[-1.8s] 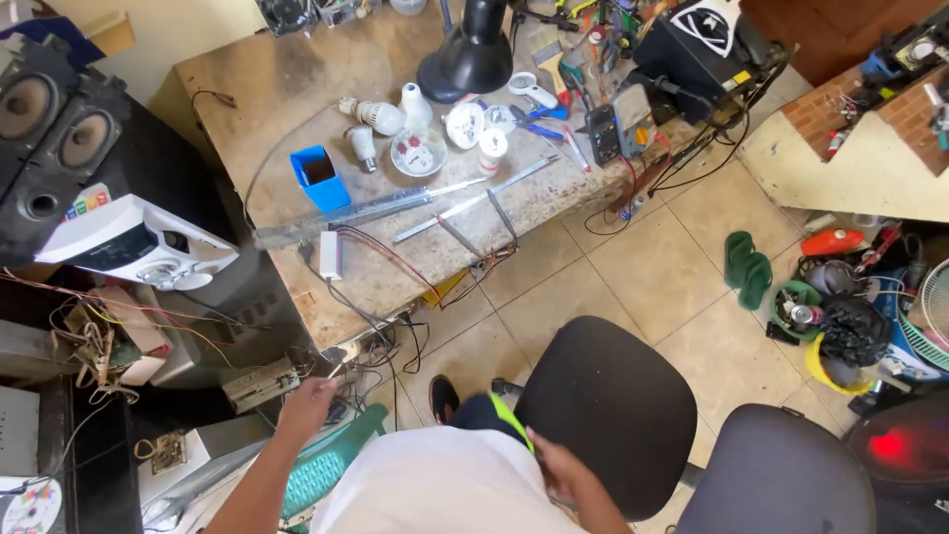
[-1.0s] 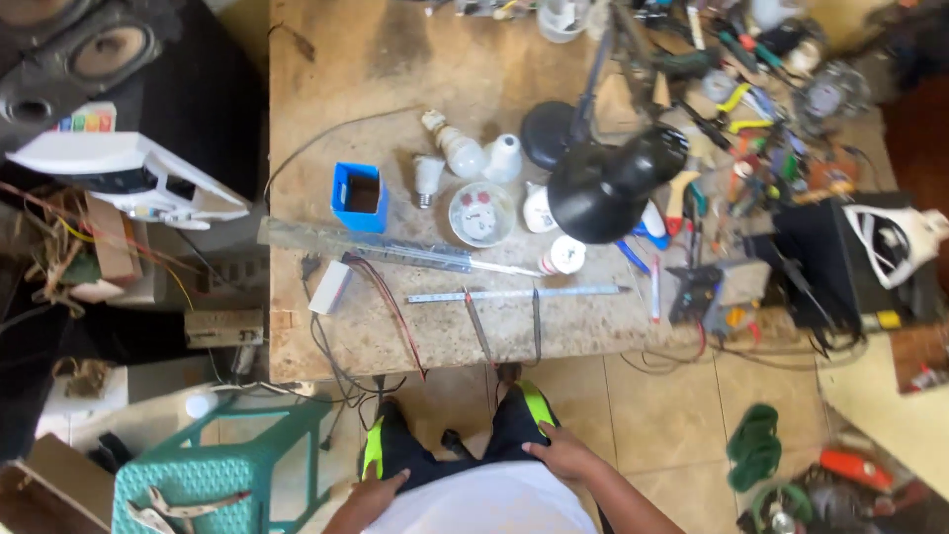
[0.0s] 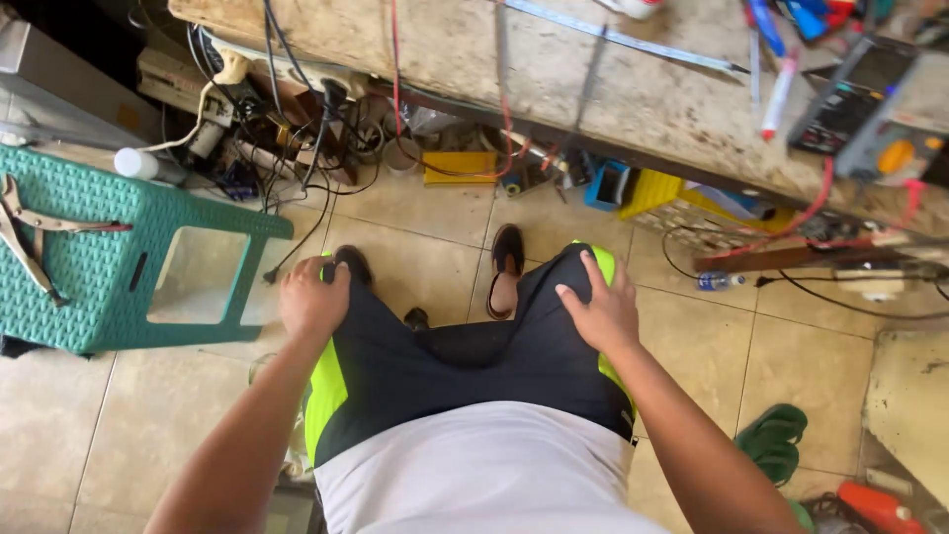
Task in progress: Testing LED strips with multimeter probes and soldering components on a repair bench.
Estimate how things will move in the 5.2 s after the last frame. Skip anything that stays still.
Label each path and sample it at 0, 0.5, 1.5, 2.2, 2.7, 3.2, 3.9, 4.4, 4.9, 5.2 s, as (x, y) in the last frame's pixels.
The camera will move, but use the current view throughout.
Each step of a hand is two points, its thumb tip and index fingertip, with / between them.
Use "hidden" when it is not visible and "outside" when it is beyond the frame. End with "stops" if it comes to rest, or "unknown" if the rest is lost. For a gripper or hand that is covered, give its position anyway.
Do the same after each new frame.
white and red cup with lid: (635, 6) (635, 6) (635, 6) outside outside stops
left hand: (341, 267)/(329, 263) (404, 264)/(389, 255) (480, 6)/outside (475, 1)/outside outside outside outside outside (477, 8)/(470, 14) (487, 17)/(479, 26)
right hand: (560, 287)/(585, 253) (581, 352)/(604, 318) (602, 202)/(601, 194) outside (633, 16)/outside (609, 9)/(615, 4) outside (578, 79)/(582, 65) (588, 58)/(572, 61) (594, 47)/(581, 54)

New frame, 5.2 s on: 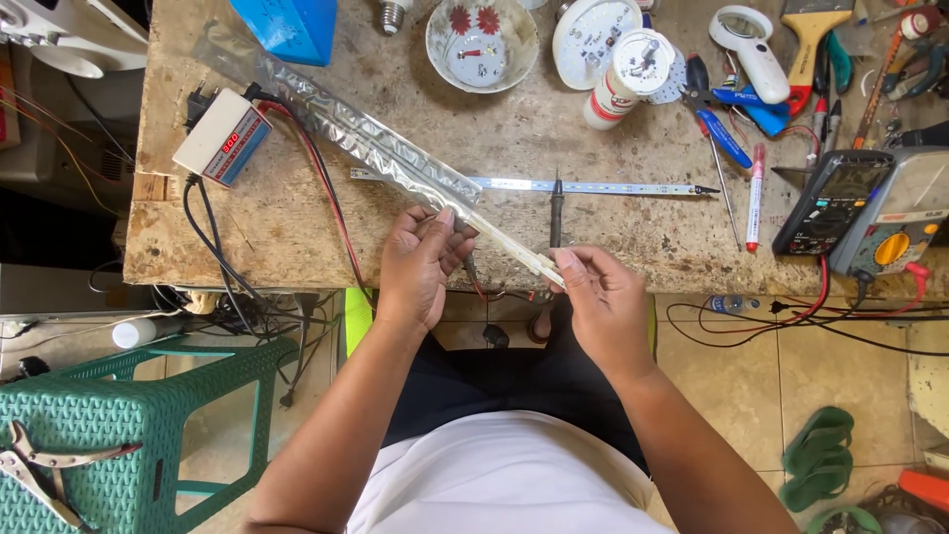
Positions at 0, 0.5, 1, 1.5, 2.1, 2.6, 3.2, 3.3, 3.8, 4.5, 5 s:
long silvery plastic sleeve of LED strips: (338, 120) (338, 119) (349, 124) (350, 128) (347, 130) (343, 136) (327, 131) (324, 128) (325, 123) (324, 122) (317, 120)
thin yellowish LED strip: hidden hidden hidden hidden hidden (420, 191) (454, 222) (476, 230) (524, 247) (536, 257) (573, 263)
left hand: (445, 212)/(440, 212) (446, 210)/(439, 216) (455, 215)/(446, 221) (455, 221)/(446, 226) (466, 222)/(457, 221) (496, 243)/(453, 218) (482, 228)/(449, 216) (471, 226)/(441, 216) (460, 224)/(438, 211) (461, 223)/(441, 209) (453, 214)/(442, 199)
right hand: (563, 254)/(550, 254) (587, 310)/(585, 293) (601, 310)/(601, 290) (553, 291)/(563, 278) (526, 278)/(532, 260) (554, 298)/(562, 280) (595, 324)/(606, 315) (626, 331)/(632, 319) (681, 336)/(691, 318) (641, 327)/(660, 305) (733, 354)/(738, 336)

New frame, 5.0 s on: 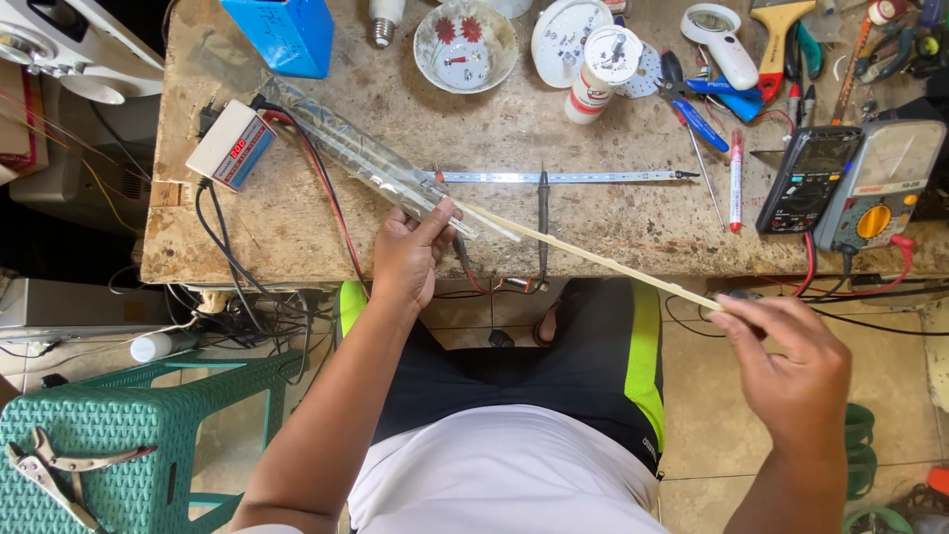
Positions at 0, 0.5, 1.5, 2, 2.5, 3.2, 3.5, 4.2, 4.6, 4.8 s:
long silvery plastic sleeve of LED strips: (319, 125) (314, 119) (325, 116) (322, 103) (322, 94) (336, 117) stops
thin yellowish LED strip: (564, 246) (572, 255) (629, 278) (637, 292) (633, 292) (426, 223) (328, 242) (292, 319) (326, 292) (437, 245)
thin white LED strip: hidden hidden hidden hidden (440, 105) (431, 126) stops
red-tipped test probe: (455, 234) (455, 234) (455, 234) (455, 234) (455, 234) (455, 234) (455, 234) (402, 221) (556, 230) (652, 260)
black test probe: (543, 223) (543, 223) (543, 223) (543, 223) (543, 223) (543, 223) (543, 223) (461, 214) (631, 249) (706, 302)
left hand: (447, 205)/(437, 193) (425, 189)/(423, 200) (439, 177)/(442, 167) (457, 126)/(464, 128) (481, 104)/(495, 127) (436, 259)/(474, 236) (329, 260)/(366, 251) (314, 286)/(308, 269) (381, 272)/(386, 258) (491, 248)/(499, 240)
right hand: (722, 324)/(726, 306) (719, 338)/(723, 316) (767, 349)/(771, 333) (756, 355)/(758, 341) (748, 358)/(748, 349) (529, 344)/(529, 331) (513, 284)/(525, 268) (439, 238)/(462, 198) (580, 254)/(595, 234) (654, 294)/(671, 280)

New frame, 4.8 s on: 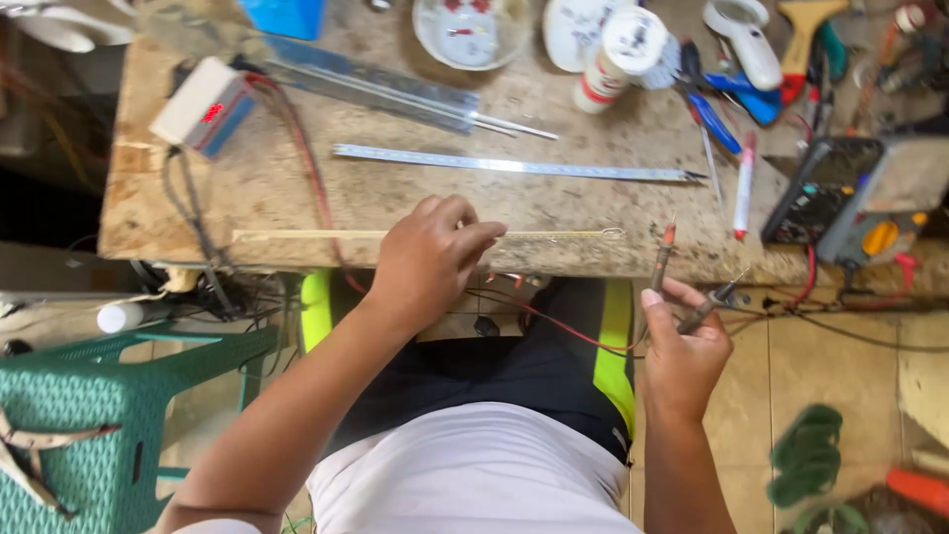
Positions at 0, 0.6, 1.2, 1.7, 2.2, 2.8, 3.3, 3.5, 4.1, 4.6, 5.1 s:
thin yellowish LED strip: (430, 234) (498, 211) (492, 203) stops
red-tipped test probe: (660, 267) (724, 249) (715, 251) (679, 240) (678, 194) (677, 189) (676, 195) (677, 193) (673, 198) (676, 201) (668, 204)
black test probe: (704, 309) (727, 315) (716, 319) (664, 330) (738, 284) (748, 276) (719, 274) (709, 276) stops
left hand: (488, 240)/(497, 232) (545, 220)/(546, 219) (535, 215)/(533, 207) (632, 293)/(652, 276) (621, 239)/(622, 222) (627, 237)/(623, 218) (625, 242)/(626, 225) (625, 240)/(625, 223) (629, 245)/(629, 230) stops
right hand: (652, 296)/(671, 283) (674, 295)/(692, 287) (666, 302)/(679, 294) (616, 326)/(630, 312) (728, 296)/(735, 272) (749, 271)/(739, 241) (692, 251)/(693, 242) (679, 255)/(682, 246) stops

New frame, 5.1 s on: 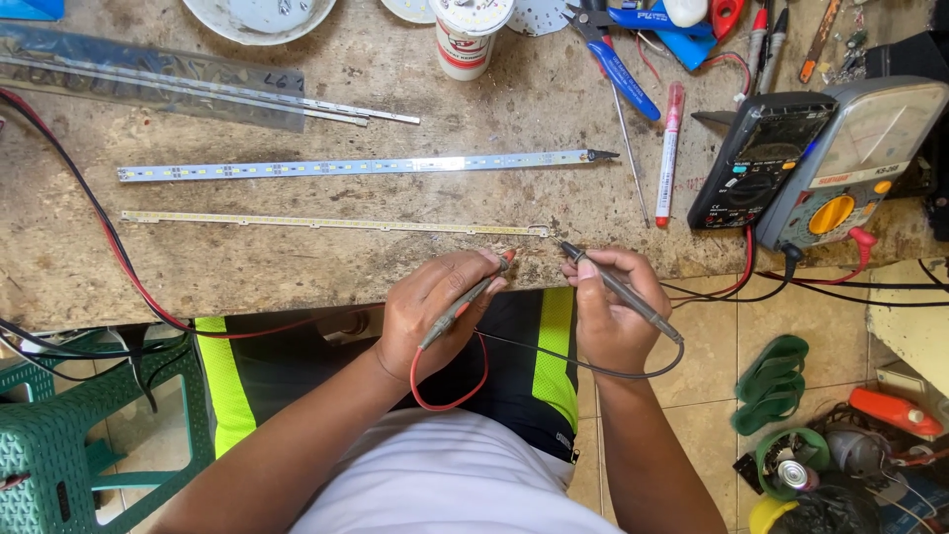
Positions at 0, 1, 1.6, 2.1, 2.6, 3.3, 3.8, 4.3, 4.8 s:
thin yellowish LED strip: (335, 224) (335, 224) (331, 223) (330, 222) (335, 222) (342, 213) (347, 210) (348, 203) (344, 200)
red-tipped test probe: (466, 301) (433, 321) (251, 256) (249, 267) (255, 268) (263, 261) (270, 263) (275, 259) (277, 255)
black test probe: (620, 291) (626, 294) (585, 248) (585, 244) (585, 242) (589, 230) (586, 233) (583, 233) (565, 237)
left hand: (501, 279)/(502, 265) (469, 295)/(469, 278) (267, 233)/(271, 213) (261, 235)/(258, 217) (262, 235)/(263, 222) (273, 236)/(279, 217) (271, 234)/(273, 216) (279, 236)/(280, 208) (283, 233)/(281, 204)
right hand: (582, 268)/(588, 259) (606, 261)/(607, 244) (534, 239)/(551, 242) (537, 243)/(554, 236) (538, 238)/(557, 235) (550, 210)/(560, 217) (549, 216)/(561, 213) (549, 211)/(560, 212) (526, 206)/(547, 220)

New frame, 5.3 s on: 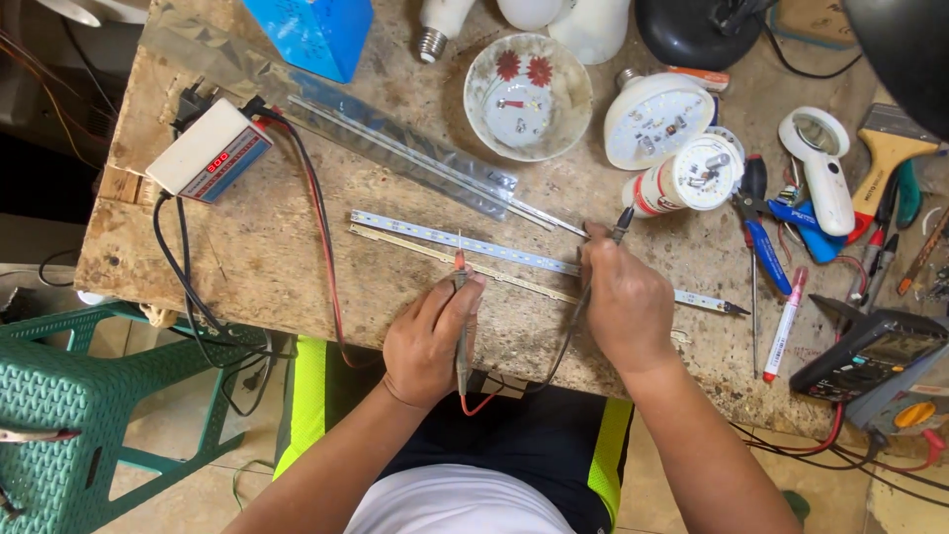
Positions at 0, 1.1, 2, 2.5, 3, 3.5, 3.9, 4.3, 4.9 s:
long silvery plastic sleeve of LED strips: (329, 116) (361, 152) (337, 130) (354, 138) (372, 136) stops
thin white LED strip: (445, 171) (480, 248) (564, 255) (567, 241) stops
red-tipped test probe: (461, 319) (471, 296) (453, 259) (490, 282) (561, 304) (571, 295) (574, 293) (593, 361) (606, 361)
black test probe: (602, 264) (682, 383) (784, 384) (768, 348) (671, 343) (670, 331) (665, 327) (645, 369) (618, 382)
left hand: (469, 303)/(480, 282) (496, 270)/(483, 280) (484, 236)/(471, 226) (515, 260)/(521, 225) (587, 295)/(584, 263) (602, 287)/(599, 268) (603, 287)/(601, 268) (613, 351)/(619, 332) (607, 354)/(600, 351)
right hand: (588, 251)/(595, 262) (631, 355)/(660, 373) (744, 361)/(760, 378) (738, 314)/(749, 329) (660, 325)/(672, 311) (650, 302)/(653, 296) (646, 297)/(649, 295) (627, 344)/(642, 329) (591, 370)/(604, 337)

